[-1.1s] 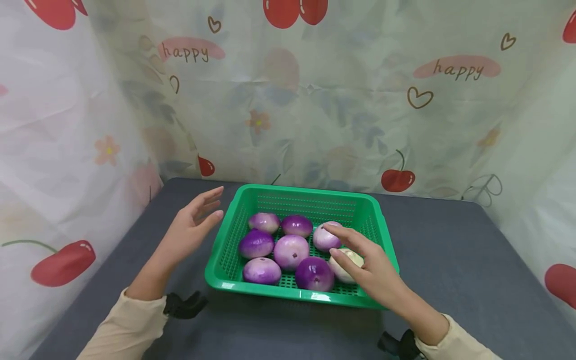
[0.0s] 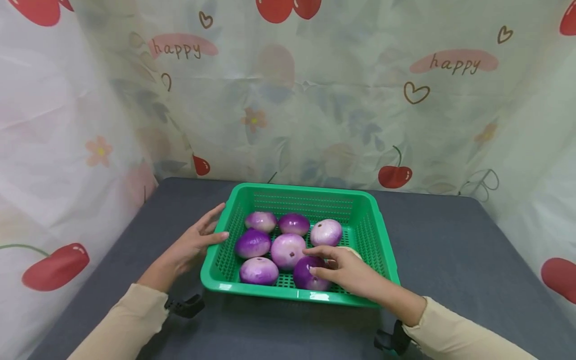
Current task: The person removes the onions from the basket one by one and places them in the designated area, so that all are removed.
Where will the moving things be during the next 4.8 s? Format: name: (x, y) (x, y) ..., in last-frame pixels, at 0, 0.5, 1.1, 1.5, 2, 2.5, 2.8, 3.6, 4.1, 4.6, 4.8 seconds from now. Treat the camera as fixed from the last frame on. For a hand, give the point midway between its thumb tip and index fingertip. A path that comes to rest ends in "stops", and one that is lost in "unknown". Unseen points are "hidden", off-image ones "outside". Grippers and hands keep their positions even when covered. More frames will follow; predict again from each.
purple and cream onion: (311, 274) (310, 274) (309, 273) (309, 273) (309, 266) (327, 241) (356, 231) (414, 208) (417, 206) (416, 204) (412, 204)
right hand: (305, 258) (306, 266) (305, 269) (305, 268) (303, 259) (326, 231) (353, 224) (410, 204) (414, 197) stops

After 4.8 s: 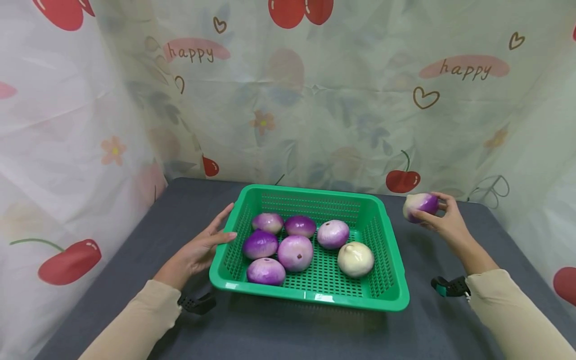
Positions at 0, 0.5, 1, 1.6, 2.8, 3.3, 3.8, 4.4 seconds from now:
purple and cream onion: (421, 208) (412, 215) (408, 217) stops
cream-topped purple onion: (356, 260) (356, 260) (356, 260) (356, 260) (356, 260) (356, 260) (356, 260) (347, 268)
right hand: (418, 201) (410, 210) (408, 214) (408, 219) (414, 196) (393, 187) (349, 218) (334, 241)

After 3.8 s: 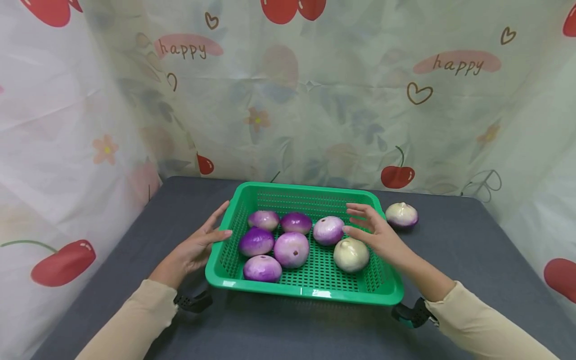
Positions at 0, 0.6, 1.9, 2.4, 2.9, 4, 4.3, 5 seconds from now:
cream-topped purple onion: (351, 255) (343, 264) (326, 267) (379, 222) (442, 198) (435, 221) stops
right hand: (344, 215) (330, 237) (323, 260) (376, 220) (437, 195) (431, 215) stops

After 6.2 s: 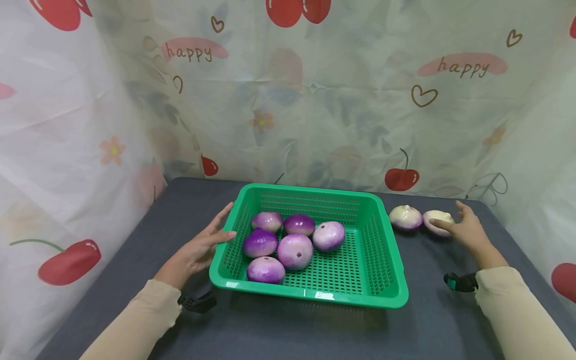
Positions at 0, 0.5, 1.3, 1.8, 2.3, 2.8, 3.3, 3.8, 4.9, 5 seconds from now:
purple onion with pale base: (328, 236) (328, 236) (328, 236) (328, 236) (328, 236) (327, 239) (327, 239) (329, 235) (330, 199) (332, 195)
right hand: (439, 207) (411, 166) (326, 195) (321, 205) (321, 221) (322, 235) (322, 235) (324, 232) (326, 198) (330, 192)

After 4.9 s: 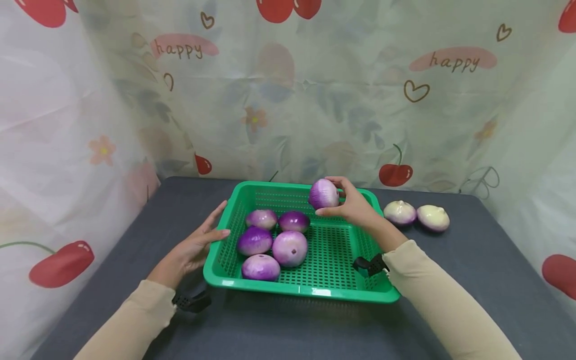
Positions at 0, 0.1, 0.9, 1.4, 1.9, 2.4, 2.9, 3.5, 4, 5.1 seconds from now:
purple onion with pale base: (324, 196) (326, 191) (409, 162) (451, 174) (468, 194) (477, 214) (471, 223) (467, 225) stops
right hand: (320, 195) (324, 189) (404, 159) (444, 172) (465, 193) (474, 210) (473, 222) (468, 226) (468, 227) (472, 206)

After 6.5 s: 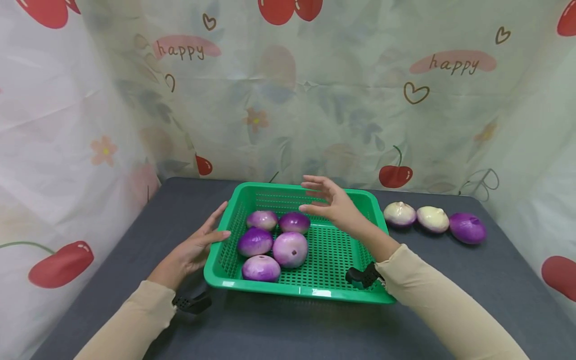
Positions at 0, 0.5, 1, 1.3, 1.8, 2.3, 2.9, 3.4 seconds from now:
large pale lilac onion: (290, 250) (290, 250) (290, 250) (290, 252) (297, 266) (298, 266) (292, 234) (337, 195)
right hand: (303, 192) (287, 216) (288, 228) (287, 237) (293, 257) (295, 260) (291, 229) (335, 193)

